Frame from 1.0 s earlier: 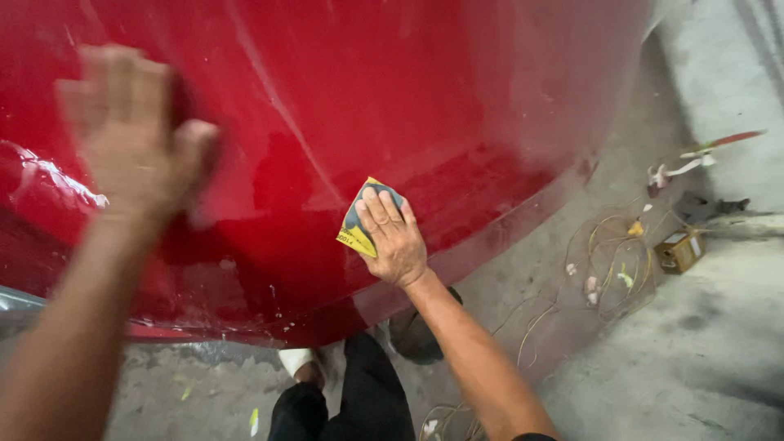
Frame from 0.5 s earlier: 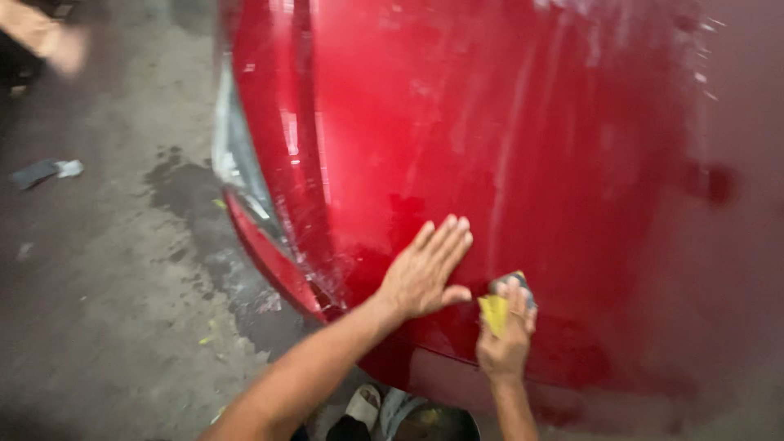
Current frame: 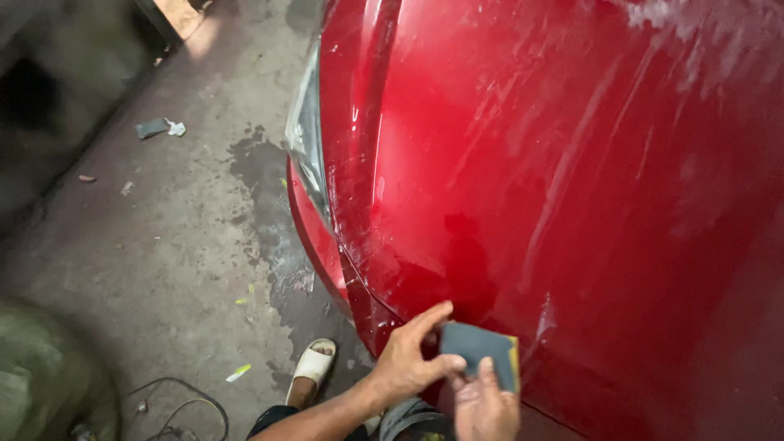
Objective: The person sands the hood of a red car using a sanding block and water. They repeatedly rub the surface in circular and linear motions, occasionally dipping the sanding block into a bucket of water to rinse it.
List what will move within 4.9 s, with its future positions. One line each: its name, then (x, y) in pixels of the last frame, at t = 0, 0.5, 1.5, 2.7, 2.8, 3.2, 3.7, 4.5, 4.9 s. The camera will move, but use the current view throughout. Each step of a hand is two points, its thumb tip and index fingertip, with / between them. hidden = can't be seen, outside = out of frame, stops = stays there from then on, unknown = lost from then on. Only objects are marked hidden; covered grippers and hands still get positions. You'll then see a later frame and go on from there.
grey and yellow sandpaper block: (479, 354) (441, 367) (359, 325) (319, 300) (326, 296) (340, 311) (373, 339) (409, 381) (420, 396)
left hand: (455, 362)/(449, 316) (426, 371)/(412, 367) (319, 312)/(313, 315) (294, 280)/(299, 260) (297, 286)/(304, 267) (309, 284)/(320, 284) (327, 316)/(331, 321) (395, 384)/(389, 345) (406, 411)/(407, 384)
right hand: (487, 359)/(486, 335) (465, 352)/(461, 342) (389, 316)/(393, 314) (348, 319)/(350, 318) (349, 320)/(350, 319) (367, 331)/(368, 330) (397, 364)/(399, 364) (432, 402)/(433, 405) (440, 404)/(443, 399)

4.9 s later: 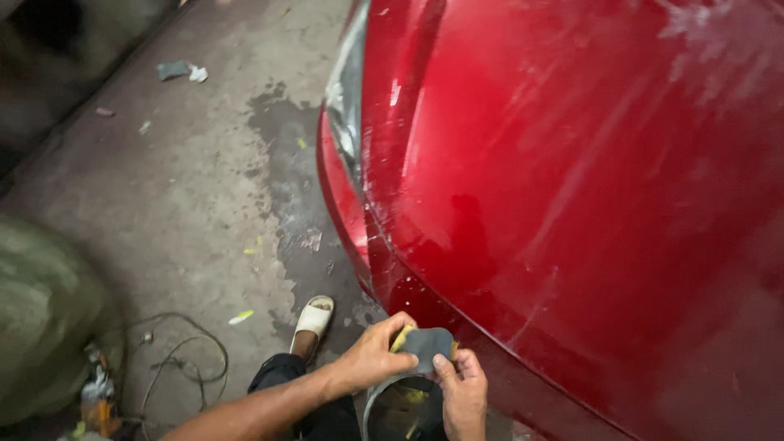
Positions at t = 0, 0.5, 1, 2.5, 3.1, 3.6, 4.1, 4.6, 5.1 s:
grey and yellow sandpaper block: (425, 348) (452, 255) (435, 247) (438, 275) (417, 259) (412, 253) (429, 205) (437, 175) (441, 144)
left hand: (415, 356)/(416, 335) (442, 269)/(452, 236) (443, 257)/(436, 219) (438, 277)/(426, 245) (416, 259)/(413, 225) (415, 249)/(418, 208) (434, 215)/(437, 173) (445, 199)/(433, 162) (439, 177)/(426, 141)
right hand: (440, 358)/(443, 354) (506, 297)/(523, 288) (574, 288)/(613, 274) (585, 293)/(625, 274) (586, 295)/(627, 277) stops

